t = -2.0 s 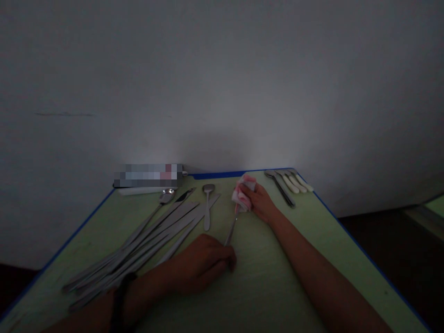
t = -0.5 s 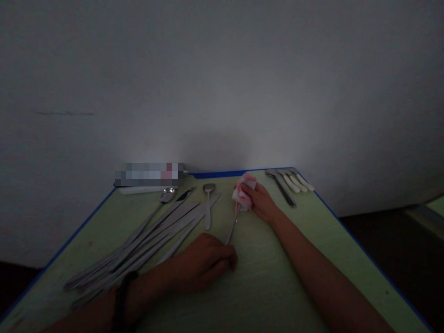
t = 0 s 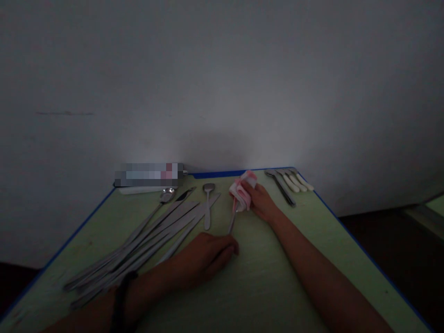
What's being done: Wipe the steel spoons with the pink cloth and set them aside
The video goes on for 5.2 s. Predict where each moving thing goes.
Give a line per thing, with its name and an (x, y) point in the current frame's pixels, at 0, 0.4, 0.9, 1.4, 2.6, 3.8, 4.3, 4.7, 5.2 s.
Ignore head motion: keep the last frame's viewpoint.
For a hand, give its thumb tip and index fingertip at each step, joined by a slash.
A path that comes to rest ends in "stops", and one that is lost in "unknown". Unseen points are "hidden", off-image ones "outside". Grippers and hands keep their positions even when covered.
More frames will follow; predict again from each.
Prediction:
pink and white cloth: (242, 191) (250, 186) (247, 186) (249, 186) (256, 185) (249, 186) stops
long steel spoon: (234, 215) (239, 209) (237, 210) (238, 210) (244, 207) stops
left hand: (234, 253)/(237, 259) (232, 250)/(238, 254) (230, 247)/(237, 257) (230, 254)/(232, 268) (229, 236)/(240, 215) (230, 237)/(237, 213) stops
right hand: (244, 182)/(239, 186) (255, 175)/(250, 175) (254, 174)/(246, 174) (250, 177)/(244, 180) (260, 175)/(257, 174) (254, 176)/(247, 175) stops

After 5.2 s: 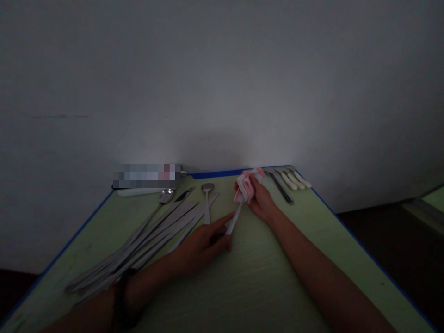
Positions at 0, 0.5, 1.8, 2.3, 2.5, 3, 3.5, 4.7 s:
left hand: (230, 238)/(238, 212) (231, 239)/(237, 211) (230, 240)/(237, 212) (230, 241)/(239, 212) (231, 238)/(239, 212) (230, 242)/(238, 214) (230, 241)/(238, 212) (224, 229)/(233, 216)
right hand: (251, 175)/(243, 176) (251, 174)/(243, 176) (249, 176)/(243, 176) (252, 173)/(245, 177) (265, 171)/(250, 176) (255, 173)/(246, 177) (255, 173)/(246, 177) (258, 172)/(253, 175)

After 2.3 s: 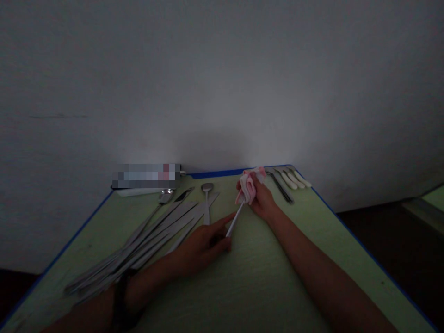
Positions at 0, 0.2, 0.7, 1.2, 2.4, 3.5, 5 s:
pink and white cloth: (248, 186) (255, 184) (250, 185) (250, 185) (254, 184) (257, 184) (277, 210)
left hand: (230, 240)/(238, 211) (231, 238)/(239, 212) (230, 241)/(238, 213) (230, 241)/(238, 212) (224, 229)/(233, 215) (224, 224)/(232, 215) (202, 199)/(210, 205)
right hand: (252, 173)/(245, 176) (265, 170)/(249, 176) (255, 172)/(246, 176) (255, 172)/(245, 177) (258, 172)/(253, 175) (264, 172)/(248, 180) (265, 213)/(273, 215)

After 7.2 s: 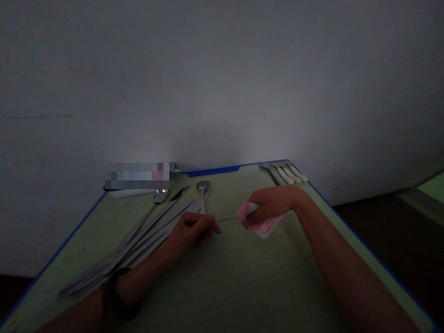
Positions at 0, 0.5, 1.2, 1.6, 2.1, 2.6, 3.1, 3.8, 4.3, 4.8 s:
pink and white cloth: (259, 219) (252, 220) (265, 215) (256, 218) (272, 209) (271, 193) (227, 207) stops
long steel spoon: (226, 219) (224, 220) (227, 219) (241, 217) (242, 214) (221, 181) (229, 191) (274, 152) (238, 190) (239, 205)
left hand: (214, 216)/(219, 236) (217, 219)/(215, 237) (219, 225)/(217, 228) (217, 212)/(227, 220) (214, 210)/(220, 220) (194, 195)/(206, 201) (206, 199)/(215, 208) (216, 228)/(223, 227) (208, 206)/(216, 200) (223, 214)/(219, 199)
right hand: (248, 227)/(255, 227) (242, 226)/(244, 230) (252, 220)/(259, 223) (248, 226)/(254, 222) (261, 214)/(264, 216) (258, 195)/(265, 198) (243, 188)/(244, 177) (280, 160)/(279, 165) (253, 196)/(253, 200) (248, 211)/(249, 213)

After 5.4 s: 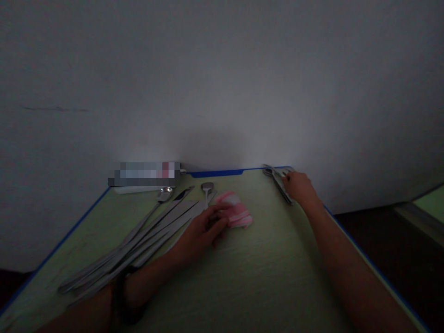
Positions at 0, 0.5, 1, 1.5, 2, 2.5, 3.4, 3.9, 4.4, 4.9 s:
long steel spoon: (280, 174) (278, 179) stops
left hand: (228, 221)/(232, 208) (228, 221)/(231, 214) (228, 222)/(231, 215) (228, 224)/(230, 217) (228, 224)/(231, 218) (229, 225)/(232, 218) stops
right hand: (283, 179)/(285, 182) (281, 183)/(285, 186) (280, 185)/(284, 186) (280, 187)/(284, 187) (279, 188)/(284, 186) (281, 183)/(283, 186) stops

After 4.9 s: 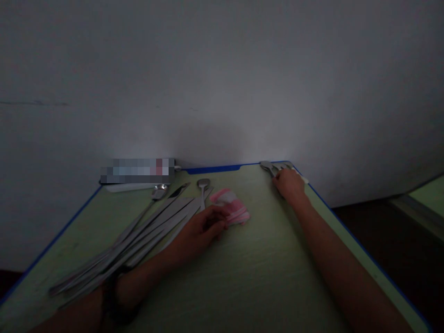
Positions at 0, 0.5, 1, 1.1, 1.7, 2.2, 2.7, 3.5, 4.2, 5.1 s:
pink and white cloth: (230, 206) (230, 206) (230, 206) (230, 206) (230, 206) (230, 206) (230, 206) (230, 204) (232, 201) (225, 197)
left hand: (225, 224)/(229, 218) (226, 224)/(230, 219) (226, 225)/(229, 221) (226, 225)/(229, 220) (226, 225)/(229, 221) (227, 226)/(229, 223) (226, 225)/(229, 221) (219, 227)/(226, 219) (216, 227)/(223, 214) (209, 215)/(213, 206)
right hand: (276, 178)/(278, 180) (276, 179)/(278, 179) (277, 179)/(278, 177) (277, 179)/(278, 177) (274, 180)/(277, 179) (276, 178)/(277, 178) (274, 178)/(277, 175) (256, 175)/(257, 175) (236, 189)/(236, 186) (227, 206)/(228, 196)

